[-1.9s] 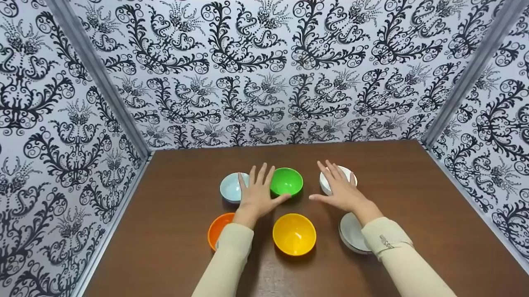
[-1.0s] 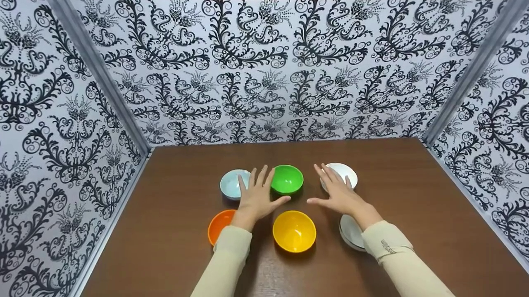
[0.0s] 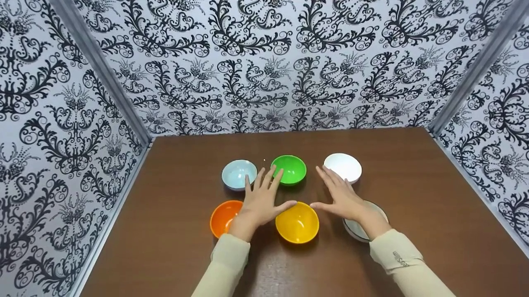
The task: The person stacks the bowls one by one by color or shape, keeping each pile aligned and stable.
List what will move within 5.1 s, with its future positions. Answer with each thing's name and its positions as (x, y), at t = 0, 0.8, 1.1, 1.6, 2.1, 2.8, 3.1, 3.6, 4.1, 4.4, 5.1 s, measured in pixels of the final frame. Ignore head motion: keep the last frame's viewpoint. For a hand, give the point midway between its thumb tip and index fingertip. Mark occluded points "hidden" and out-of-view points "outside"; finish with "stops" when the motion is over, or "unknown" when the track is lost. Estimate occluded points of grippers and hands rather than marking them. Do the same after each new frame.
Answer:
left hand: (291, 186) (289, 197) (289, 199) unknown
right hand: (316, 188) (312, 198) (311, 203) (307, 210) (304, 216) (303, 222) (303, 223) unknown

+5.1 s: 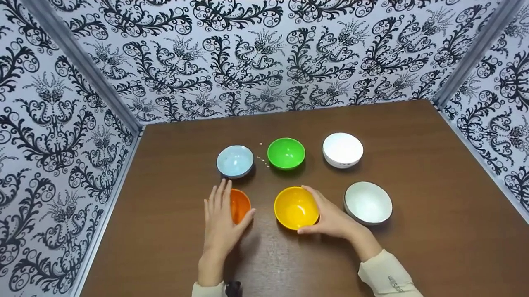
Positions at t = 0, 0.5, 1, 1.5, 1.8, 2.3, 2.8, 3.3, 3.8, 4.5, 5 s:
orange bowl: (231, 209) (231, 209) (231, 209) (231, 209) (231, 209) (231, 209) (232, 210) (236, 210) (239, 209) (247, 206) (252, 202)
left hand: (244, 198) (235, 205) (234, 210) (234, 213) (233, 214) (231, 213) (232, 214) (236, 214) (239, 213) (246, 210) (252, 207)

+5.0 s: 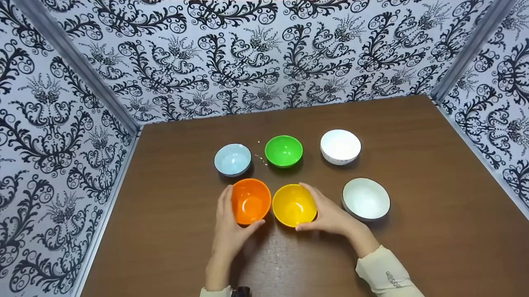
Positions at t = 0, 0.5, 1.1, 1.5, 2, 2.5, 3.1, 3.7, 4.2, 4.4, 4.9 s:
orange bowl: (250, 200) (256, 199) (265, 199) (272, 198) (279, 198) (287, 199) (293, 198) (295, 202) stops
left hand: (249, 205) (256, 202) (264, 202) (271, 202) (278, 201) (287, 202) (293, 201) (296, 204) stops

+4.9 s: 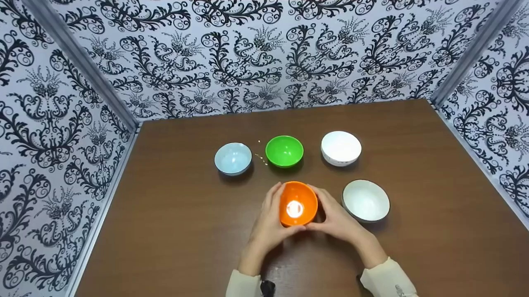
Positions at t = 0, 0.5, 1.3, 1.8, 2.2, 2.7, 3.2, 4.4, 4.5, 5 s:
left hand: (297, 206) (297, 206) (298, 206) (297, 206) (297, 207) (296, 207) (297, 207) (293, 206) (292, 206) (287, 202)

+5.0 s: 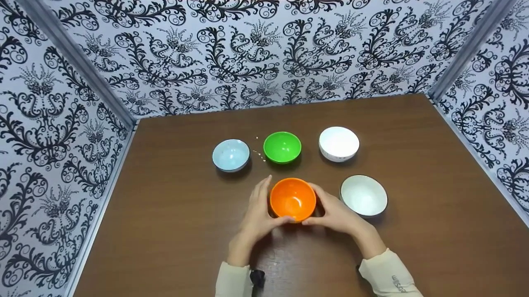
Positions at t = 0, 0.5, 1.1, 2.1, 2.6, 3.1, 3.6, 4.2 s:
left hand: (285, 198) (271, 188) (257, 175) (233, 161) (228, 159) (224, 160) (220, 163) (218, 165)

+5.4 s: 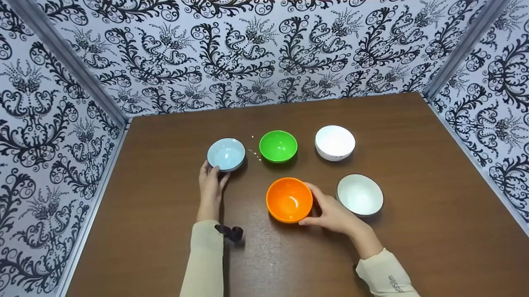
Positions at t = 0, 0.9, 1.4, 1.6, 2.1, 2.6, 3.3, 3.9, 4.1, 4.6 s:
light blue bowl: (226, 155) (225, 156) (228, 153) (230, 151) (241, 152) (255, 161) (270, 174) (275, 177) (278, 180) (285, 182)
left hand: (213, 166) (213, 167) (214, 163) (216, 161) (225, 161) (237, 166) (251, 177) (256, 180) (259, 181) (265, 183)
right hand: (301, 204) (301, 204) (301, 205) (301, 204) (300, 204) (301, 205) (304, 202) (303, 190) stops

